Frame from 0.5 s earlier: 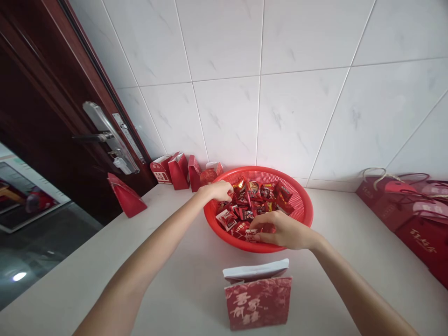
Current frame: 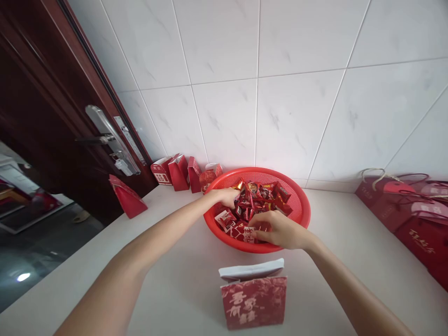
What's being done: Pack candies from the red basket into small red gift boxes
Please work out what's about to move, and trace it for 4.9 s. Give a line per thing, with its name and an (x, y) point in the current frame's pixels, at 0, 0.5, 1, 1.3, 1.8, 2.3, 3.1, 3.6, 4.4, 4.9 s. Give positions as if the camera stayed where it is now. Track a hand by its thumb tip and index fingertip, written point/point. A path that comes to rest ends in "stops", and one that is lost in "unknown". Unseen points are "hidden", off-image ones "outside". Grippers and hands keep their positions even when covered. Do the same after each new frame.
handful of red wrapped candies: hidden (246, 186) (261, 191) (268, 198) (272, 198) (275, 197) (272, 196) (282, 192) (285, 192) (289, 192)
left hand: (232, 214)/(239, 205) (246, 196)/(256, 180) unknown
right hand: (251, 233)/(247, 236) (258, 207)/(261, 205) (260, 201)/(257, 197) (265, 196)/(262, 193) (270, 197)/(272, 198) (271, 191)/(269, 194) (274, 188)/(270, 191) (281, 183)/(279, 186) (285, 181)/(283, 187) (290, 181)/(289, 188)

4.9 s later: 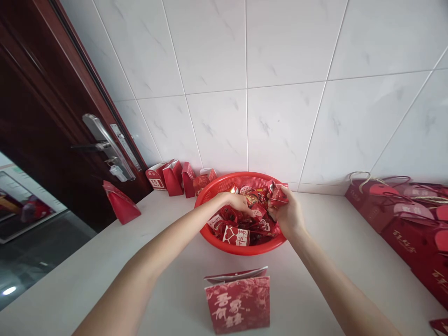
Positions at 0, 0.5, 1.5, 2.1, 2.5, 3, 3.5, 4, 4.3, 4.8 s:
handful of red wrapped candies: (277, 196) (278, 195) (276, 195) (272, 196) (274, 195) (276, 195) (270, 196) (271, 203) (275, 218) (261, 225)
right hand: (278, 185)/(277, 192) (280, 185)/(279, 190) (278, 184)/(278, 192) (270, 186)/(269, 190) (272, 187)/(271, 191) (275, 187)/(274, 192) (271, 187)/(269, 191) (275, 194)/(273, 193) (281, 214)/(273, 207) (256, 236)/(257, 217)

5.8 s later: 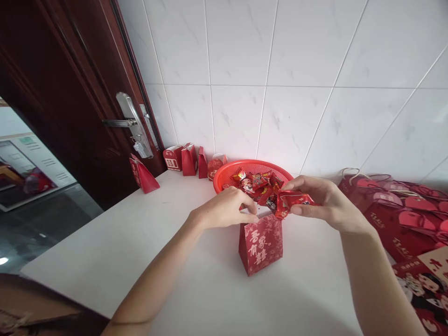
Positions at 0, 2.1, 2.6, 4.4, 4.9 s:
red floral gift box: (262, 243) (267, 253) (266, 252) (263, 254) (263, 254)
handful of red wrapped candies: (288, 202) (271, 224) (270, 218) hidden hidden
left hand: (258, 222)/(254, 221) (265, 245)/(264, 224) (257, 238)/(261, 215) unknown
right hand: (289, 209)/(285, 195) (267, 231)/(264, 224) (268, 220)/(267, 221) (285, 212)/(278, 204) (280, 228)/(276, 222)

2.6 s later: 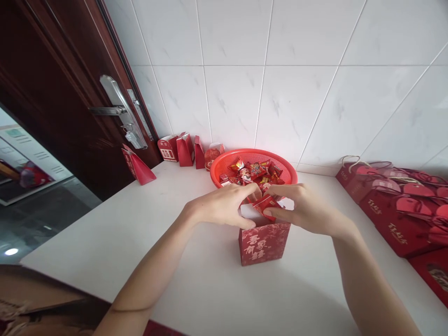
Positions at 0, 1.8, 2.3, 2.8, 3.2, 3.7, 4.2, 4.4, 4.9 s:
red floral gift box: (263, 240) (260, 242) (259, 242) (260, 242) (258, 241) (257, 237) (263, 235) (267, 233) (296, 220)
right hand: (265, 208)/(264, 210) (282, 201)/(275, 193) (277, 216)/(273, 211) (278, 224)/(268, 211) (280, 225)/(267, 218) (280, 225)/(267, 211) (284, 215)/(282, 217) (285, 215)/(282, 217) (317, 204)/(317, 211)

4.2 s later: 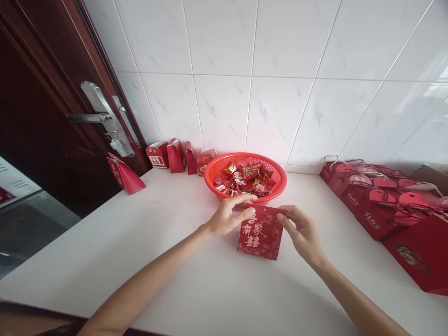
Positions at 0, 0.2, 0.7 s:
red floral gift box: (260, 232) (264, 231) (289, 216)
left hand: (255, 211)/(258, 200) (255, 210)/(257, 212) (240, 217)/(243, 213)
right hand: (278, 212)/(276, 214) (279, 212)/(277, 215) (306, 200)/(307, 206)

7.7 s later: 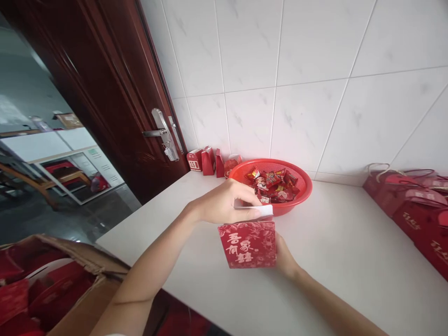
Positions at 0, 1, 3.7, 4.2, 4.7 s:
red floral gift box: (249, 242) (263, 240) (249, 229) stops
left hand: (264, 214)/(260, 220) (275, 236)/(284, 233) (253, 186)/(260, 180) (257, 188)/(255, 185) (266, 178)/(262, 179)
right hand: (255, 235)/(254, 229) (259, 246)/(261, 229) (255, 243)/(260, 226) unknown

